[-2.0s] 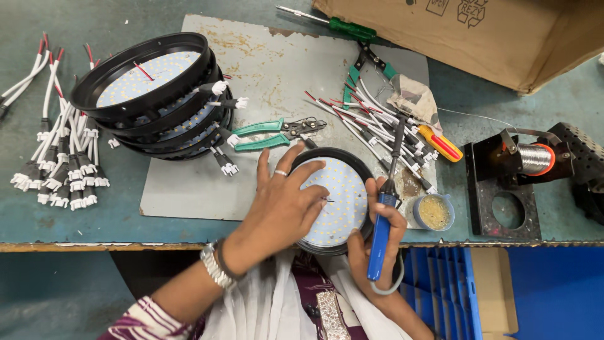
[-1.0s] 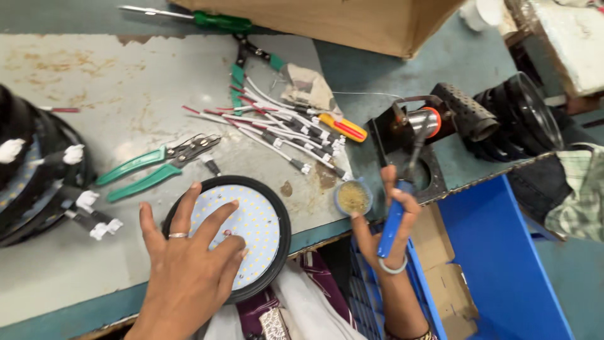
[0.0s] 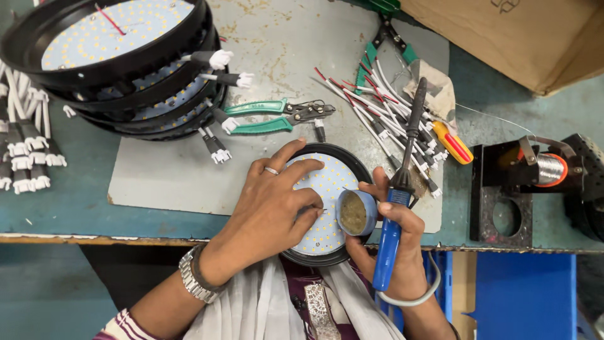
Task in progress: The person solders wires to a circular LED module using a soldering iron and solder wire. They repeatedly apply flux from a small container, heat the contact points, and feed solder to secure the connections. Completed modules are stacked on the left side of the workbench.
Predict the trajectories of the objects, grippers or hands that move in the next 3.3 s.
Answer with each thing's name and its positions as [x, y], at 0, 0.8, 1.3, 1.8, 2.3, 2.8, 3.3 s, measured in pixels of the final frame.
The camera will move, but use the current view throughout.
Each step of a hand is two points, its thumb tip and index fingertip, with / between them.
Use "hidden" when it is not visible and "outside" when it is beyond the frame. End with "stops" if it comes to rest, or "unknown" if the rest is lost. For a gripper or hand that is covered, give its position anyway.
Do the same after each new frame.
blue-handled soldering iron: [400, 189] [395, 184] [431, 191] [513, 215] [508, 229] [491, 263] [506, 273]
small blue flux cup: [356, 212] [347, 210] [373, 211] [447, 216] stops
round black-rimmed LED module: [318, 203] [318, 202] [319, 203] [318, 203] [307, 206] stops
left hand: [315, 213]/[314, 211] [317, 210]/[315, 210] [317, 209]/[314, 208] [312, 207]/[305, 208] [305, 209]/[298, 207] [302, 213]/[295, 210] [300, 212]/[293, 210]
right hand: [347, 232]/[384, 210] [342, 232]/[376, 208] [363, 235]/[418, 209] [425, 232]/[496, 224] [436, 232]/[490, 234] [507, 267]/[502, 252] [515, 261]/[505, 262]

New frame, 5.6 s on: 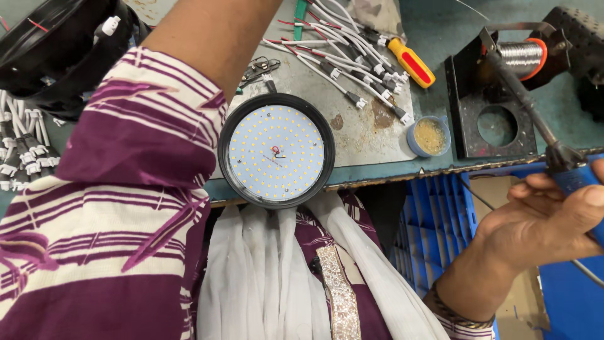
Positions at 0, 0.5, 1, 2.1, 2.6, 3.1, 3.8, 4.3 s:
blue-handled soldering iron: [571, 170] [566, 185] [525, 192] [484, 194] [494, 188] [488, 183] [441, 167] [418, 155]
round black-rimmed LED module: [277, 151] [277, 151] [277, 151] [277, 151] [277, 151] [284, 150] [291, 148] [290, 148]
crumpled beige rag: [376, 14] [380, 4] [377, 1] stops
left hand: [363, 14]/[368, 13] [364, 29]/[378, 28] [349, 64]/[359, 57] [275, 150]/[293, 135] [248, 155]/[264, 137] [281, 169]/[283, 159] [281, 154]/[280, 156] [279, 153]/[277, 156]
right hand: [594, 200]/[578, 173] [586, 207]/[581, 183] [543, 201]/[535, 190] [479, 180]/[477, 180] [488, 175]/[485, 175] [502, 180]/[502, 183] [454, 163]/[452, 166] [412, 147]/[415, 147]

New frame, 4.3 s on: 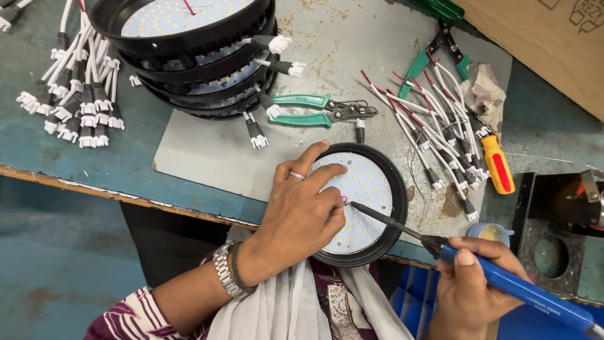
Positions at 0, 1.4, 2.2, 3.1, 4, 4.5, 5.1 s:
blue-handled soldering iron: [467, 261] [472, 260] [479, 262] [473, 260] [471, 257] [480, 260] [469, 258]
right hand: [465, 251]/[465, 250] [461, 244]/[459, 243] [467, 245]/[465, 244] [461, 242]/[462, 240] [460, 242]/[461, 240] [468, 242]/[469, 242] [457, 241]/[457, 239]

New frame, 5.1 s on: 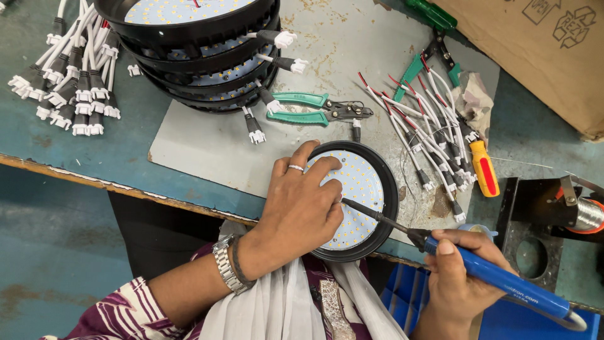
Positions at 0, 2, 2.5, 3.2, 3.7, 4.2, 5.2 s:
blue-handled soldering iron: [457, 256] hidden hidden [518, 261] [466, 264] [404, 206] [405, 201]
round black-rimmed LED module: [341, 201] [177, 190] outside hidden hidden hidden hidden
round black-rimmed LED module: [187, 10] [187, 10] [187, 10] [195, 14] [344, 215] [338, 213] [333, 198]
left hand: [333, 204]/[331, 198] [86, 143]/[92, 117] outside [244, 38]/[244, 7] [291, 256]/[307, 241] [329, 220]/[329, 199] [320, 177]/[302, 185]

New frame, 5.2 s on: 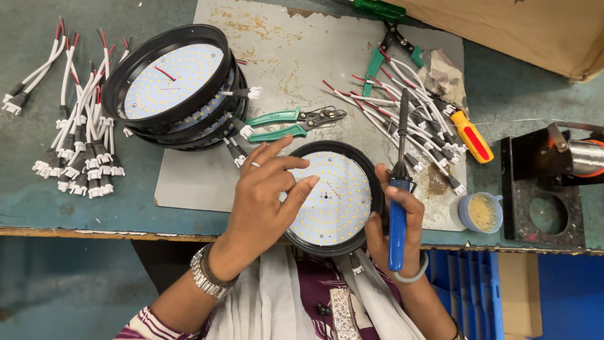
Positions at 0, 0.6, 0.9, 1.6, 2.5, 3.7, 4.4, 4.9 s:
blue-handled soldering iron: [399, 184] [395, 182] [401, 177] [418, 179] [527, 222] [526, 201] [411, 166] [406, 170]
small blue flux cup: [481, 212] [481, 212] [481, 212] [481, 212] [479, 215] [432, 215] [356, 195] [351, 196]
round black-rimmed LED module: [329, 197] [330, 198] [332, 190] [337, 183] [328, 184] [350, 184] [351, 194] [350, 197]
left hand: [310, 180]/[297, 192] [323, 200]/[323, 195] [318, 196]/[315, 194] [331, 204]/[334, 201] [327, 197]/[320, 199] [332, 197]/[331, 197] stops
right hand: [372, 214]/[389, 192] [377, 211]/[386, 191] [378, 210]/[388, 186] [382, 210]/[410, 186] [443, 219]/[506, 222] [414, 226]/[500, 219] [361, 221]/[393, 181] [355, 222]/[385, 190]

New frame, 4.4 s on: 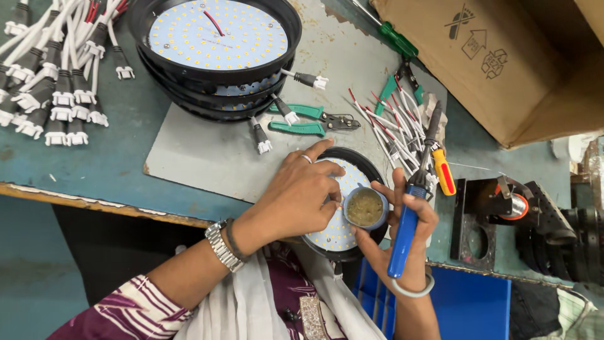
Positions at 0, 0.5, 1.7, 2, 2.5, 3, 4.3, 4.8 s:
blue-handled soldering iron: [415, 192] [410, 194] [407, 197] [455, 216] [478, 241] [472, 254] [438, 249] [442, 248]
small blue flux cup: [365, 208] [362, 208] [360, 209] [398, 215] [429, 228] [422, 224] stops
left hand: [331, 205]/[333, 205] [334, 205]/[330, 206] [334, 205]/[331, 204] [334, 205]/[329, 207] [330, 203]/[323, 208] stops
right hand: [353, 230]/[402, 202] [347, 230]/[394, 208] [344, 230]/[392, 208] [375, 235]/[439, 223] [403, 238]/[462, 241] [465, 270]/[481, 254] [429, 238]/[429, 231] [435, 238]/[430, 233]

